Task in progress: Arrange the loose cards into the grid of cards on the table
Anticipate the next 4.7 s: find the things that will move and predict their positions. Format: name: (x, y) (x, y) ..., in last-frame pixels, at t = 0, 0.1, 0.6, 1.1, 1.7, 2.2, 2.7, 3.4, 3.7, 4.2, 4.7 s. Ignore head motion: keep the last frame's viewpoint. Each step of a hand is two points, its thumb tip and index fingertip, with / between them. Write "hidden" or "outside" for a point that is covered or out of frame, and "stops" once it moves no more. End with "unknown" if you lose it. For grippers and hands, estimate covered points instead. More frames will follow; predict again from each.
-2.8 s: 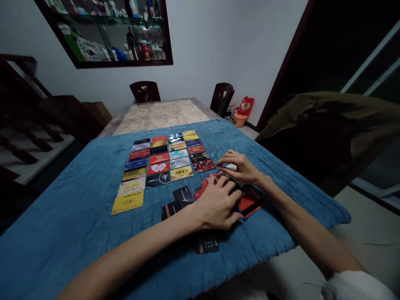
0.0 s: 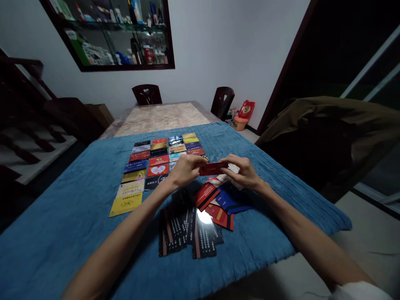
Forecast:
red-orange YSM card: (212, 168) (213, 168) (213, 169) (213, 167) (211, 166) (211, 166) (211, 166) (212, 162) (204, 166) (165, 184) (152, 200)
left hand: (198, 167)/(208, 168) (196, 168)/(207, 168) (198, 170)/(207, 168) (198, 169)/(206, 166) (199, 165)/(206, 164) (199, 165)/(207, 164) (199, 165)/(207, 163) (191, 180)/(193, 177) (186, 199)/(181, 197) (194, 210)/(192, 210) (136, 180)/(142, 183)
right hand: (221, 168)/(218, 166) (221, 168)/(218, 165) (223, 167)/(219, 165) (223, 166)/(220, 159) (220, 168)/(213, 156) (220, 167)/(213, 155) (219, 168)/(212, 155) (219, 167)/(216, 152) (212, 171)/(209, 154) (175, 189)/(171, 174) (162, 208)/(163, 190)

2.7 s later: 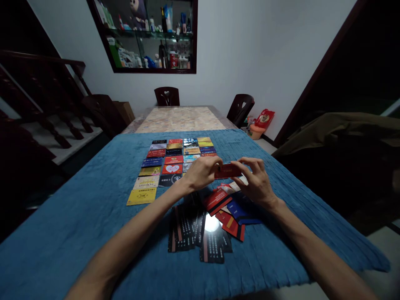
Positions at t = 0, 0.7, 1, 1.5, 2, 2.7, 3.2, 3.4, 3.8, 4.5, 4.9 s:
red-orange YSM card: (228, 171) (229, 168) (221, 171) (180, 183) (166, 196) (165, 196) (168, 196) (167, 195) (167, 196) (169, 197) (164, 198)
left hand: (214, 169)/(223, 167) (205, 182)/(206, 179) (198, 200)/(193, 198) (206, 212)/(203, 211) (155, 174)/(159, 177) (159, 177)/(163, 179) (168, 189)/(172, 188) (164, 196)/(166, 196) (160, 198)/(163, 200) (161, 198)/(162, 202) (179, 228)/(181, 216)
right hand: (234, 175)/(230, 161) (234, 173)/(233, 158) (226, 177)/(226, 159) (189, 188)/(186, 173) (173, 204)/(176, 188) (170, 205)/(175, 191) (172, 204)/(177, 192) (174, 202)/(177, 194) (177, 202)/(178, 198) (182, 197)/(180, 194) (193, 218)/(186, 216)

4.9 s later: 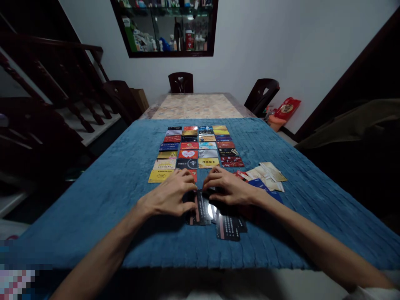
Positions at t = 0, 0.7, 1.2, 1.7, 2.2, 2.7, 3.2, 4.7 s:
black card with white text: (202, 208) (206, 205) (207, 198) (206, 186) (208, 176) (206, 176) (203, 174) (187, 155)
left hand: (196, 205)/(198, 195) (204, 222)/(206, 197) (202, 207)/(202, 207) (203, 189)/(204, 184) (195, 183)/(202, 174) (191, 178)/(197, 174) (188, 176)/(195, 171) (180, 166)/(187, 151)
right hand: (208, 198)/(202, 196) (212, 201)/(203, 196) (215, 197)/(203, 195) (210, 185)/(205, 186) (216, 176)/(216, 176) (214, 178)/(209, 167) (214, 178)/(205, 164) (200, 165)/(192, 150)

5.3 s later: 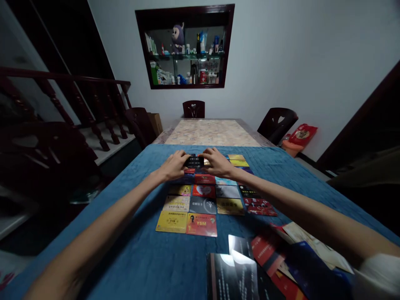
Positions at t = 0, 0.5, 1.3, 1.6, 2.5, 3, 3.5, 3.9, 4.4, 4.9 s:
black card with white text: (195, 162) (190, 152) (190, 154) (190, 154) (193, 157) stops
left hand: (186, 168)/(192, 159) (183, 157)/(187, 153) (182, 156)/(187, 156) (182, 157)/(186, 157) (190, 154)/(192, 153) (209, 178)/(214, 178) (259, 244)/(255, 238) (278, 274)/(259, 249) (277, 272)/(261, 247) (270, 268)/(268, 250)
right hand: (203, 169)/(198, 158) (196, 157)/(192, 151) (197, 157)/(193, 155) (197, 158)/(192, 155) (208, 157)/(202, 156) (224, 172)/(222, 175) (260, 219)/(256, 219) (275, 259)/(263, 236) (281, 267)/(264, 238) (282, 258)/(270, 244)

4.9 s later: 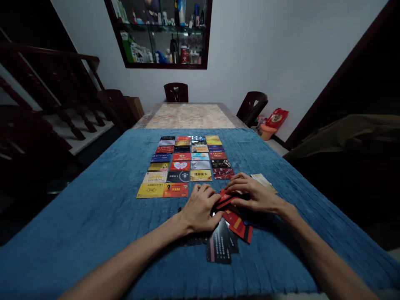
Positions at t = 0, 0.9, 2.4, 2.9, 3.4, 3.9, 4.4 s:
red card with lines of text: (225, 199) (220, 191) (215, 186) (216, 185) (212, 182) (207, 181) (179, 157)
left hand: (222, 211)/(223, 201) (207, 194)/(217, 186) (204, 191)/(216, 181) (203, 186)/(211, 177) (202, 188)/(207, 173) (196, 188)/(204, 173) (169, 166)/(177, 154)
right hand: (229, 203)/(224, 197) (229, 190)/(227, 191) (228, 186)/(222, 181) (223, 190)/(219, 178) (224, 189)/(220, 173) (216, 189)/(212, 173) (188, 165)/(186, 155)

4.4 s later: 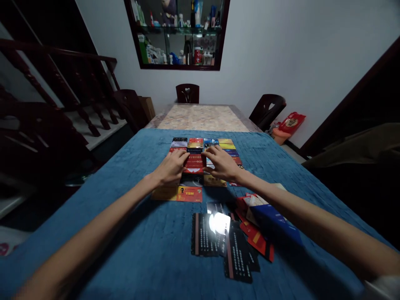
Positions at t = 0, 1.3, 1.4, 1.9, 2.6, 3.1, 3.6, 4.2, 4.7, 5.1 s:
red card with lines of text: (195, 160) (179, 150) (179, 150) (178, 150) (182, 149) stops
blue card: (276, 223) (276, 223) (276, 223) (276, 223) (276, 223) (276, 223) (276, 223) (278, 227) (273, 222) (270, 215)
left hand: (184, 168)/(192, 156) (170, 154)/(174, 154) (170, 155)/(175, 154) (169, 155)/(175, 153) (174, 149)/(177, 147) (205, 160)/(206, 163) (249, 192)/(250, 194) (272, 234)/(271, 225) (267, 235)/(267, 220) (268, 228)/(260, 221)
right hand: (203, 168)/(201, 157) (184, 154)/(186, 152) (184, 154)/(185, 153) (185, 153)/(184, 153) (196, 156)/(195, 153) (226, 161)/(224, 162) (259, 182)/(256, 183) (261, 199)/(257, 200) stops

